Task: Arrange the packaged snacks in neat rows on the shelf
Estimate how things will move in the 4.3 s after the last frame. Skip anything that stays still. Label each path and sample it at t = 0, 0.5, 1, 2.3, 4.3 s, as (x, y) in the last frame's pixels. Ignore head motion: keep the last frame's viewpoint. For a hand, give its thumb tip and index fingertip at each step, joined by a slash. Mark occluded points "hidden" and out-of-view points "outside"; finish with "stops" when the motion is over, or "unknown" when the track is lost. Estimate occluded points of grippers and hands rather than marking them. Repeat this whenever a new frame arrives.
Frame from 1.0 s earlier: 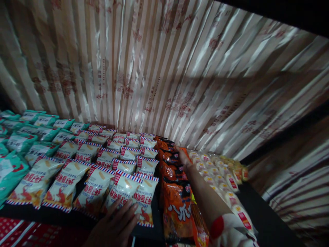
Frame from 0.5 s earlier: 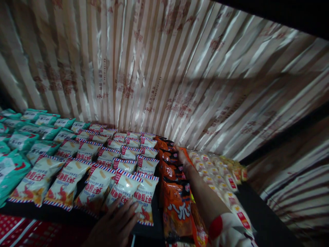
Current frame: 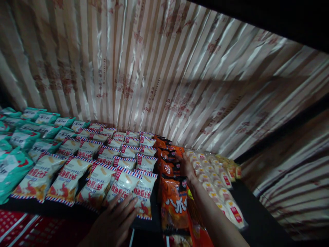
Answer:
left hand: (131, 225)/(139, 211) (131, 226)/(140, 211) (130, 226)/(139, 211) (131, 226)/(139, 211) (160, 241)/(171, 225)

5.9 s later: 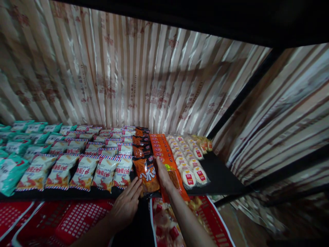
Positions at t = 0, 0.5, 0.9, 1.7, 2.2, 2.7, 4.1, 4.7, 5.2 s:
orange and black snack bag: (148, 176) (145, 174) (143, 174) (144, 167) (145, 171) (144, 169) (142, 167) stops
left hand: (135, 199)/(143, 187) (136, 196)/(142, 184) (132, 198)/(140, 184) (122, 214)/(135, 200) (122, 211)/(134, 199) (122, 211)/(134, 199) (123, 211)/(133, 200) (122, 210)/(133, 200) (129, 210)/(141, 199)
right hand: (158, 157)/(150, 156) (149, 164)/(150, 160) (149, 166)/(150, 161) (146, 170)/(150, 167) (144, 176)/(151, 168) (141, 175)/(151, 167) (142, 173)/(151, 164) (140, 174)/(152, 163) (146, 175)/(151, 165)

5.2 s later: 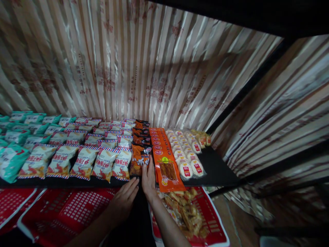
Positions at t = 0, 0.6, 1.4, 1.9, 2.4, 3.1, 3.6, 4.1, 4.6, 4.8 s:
left hand: (128, 198)/(139, 188) (133, 199)/(142, 188) (146, 218)/(147, 203) outside/(164, 235) outside outside (198, 205)/(198, 195) (177, 179)/(176, 168) (178, 169)/(174, 159) (179, 169)/(175, 160)
right hand: (145, 166)/(149, 157) (144, 165)/(148, 157) (145, 165)/(149, 157) (178, 200)/(171, 184) (228, 224)/(215, 207) (254, 218)/(240, 207) (216, 180)/(206, 176) (195, 159)/(187, 156) (169, 144)/(163, 139) (164, 143)/(159, 138)

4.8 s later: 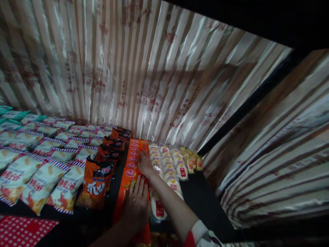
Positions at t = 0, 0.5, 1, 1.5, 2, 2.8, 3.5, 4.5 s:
clear packs of round white rice crackers: (163, 174) (163, 174) (163, 174) (163, 174) (163, 174) (166, 181) (164, 181) (162, 180)
left hand: (148, 199)/(147, 184) (149, 200)/(149, 186) (148, 200)/(152, 185) (150, 199)/(151, 182) (149, 198)/(150, 182) (158, 198)/(157, 186) (186, 229)/(188, 206) (180, 219)/(181, 202)

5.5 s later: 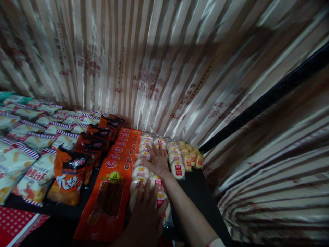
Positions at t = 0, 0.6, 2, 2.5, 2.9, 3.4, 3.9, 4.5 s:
left hand: (163, 218)/(168, 199) (157, 214)/(164, 198) (121, 181)/(119, 167) (121, 182)/(120, 167) (122, 182)/(120, 167) (122, 182)/(121, 168) (121, 179)/(120, 166) (120, 177)/(120, 166)
right hand: (142, 159)/(147, 146) (140, 156)/(145, 144) (131, 154)/(133, 146) (128, 157)/(130, 150) (129, 157)/(132, 151) (132, 154)/(132, 148) (127, 145)/(128, 140) (121, 143)/(123, 136)

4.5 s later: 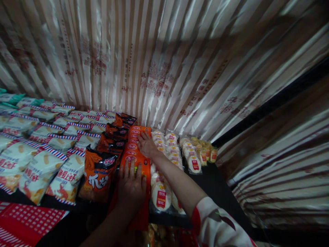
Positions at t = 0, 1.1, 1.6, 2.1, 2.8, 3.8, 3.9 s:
right hand: (137, 142)/(137, 135) (136, 135)/(136, 130) (143, 130)/(144, 126) (143, 132)/(144, 131) (144, 130)/(146, 132) (139, 132)/(141, 135) (140, 133)/(142, 135)

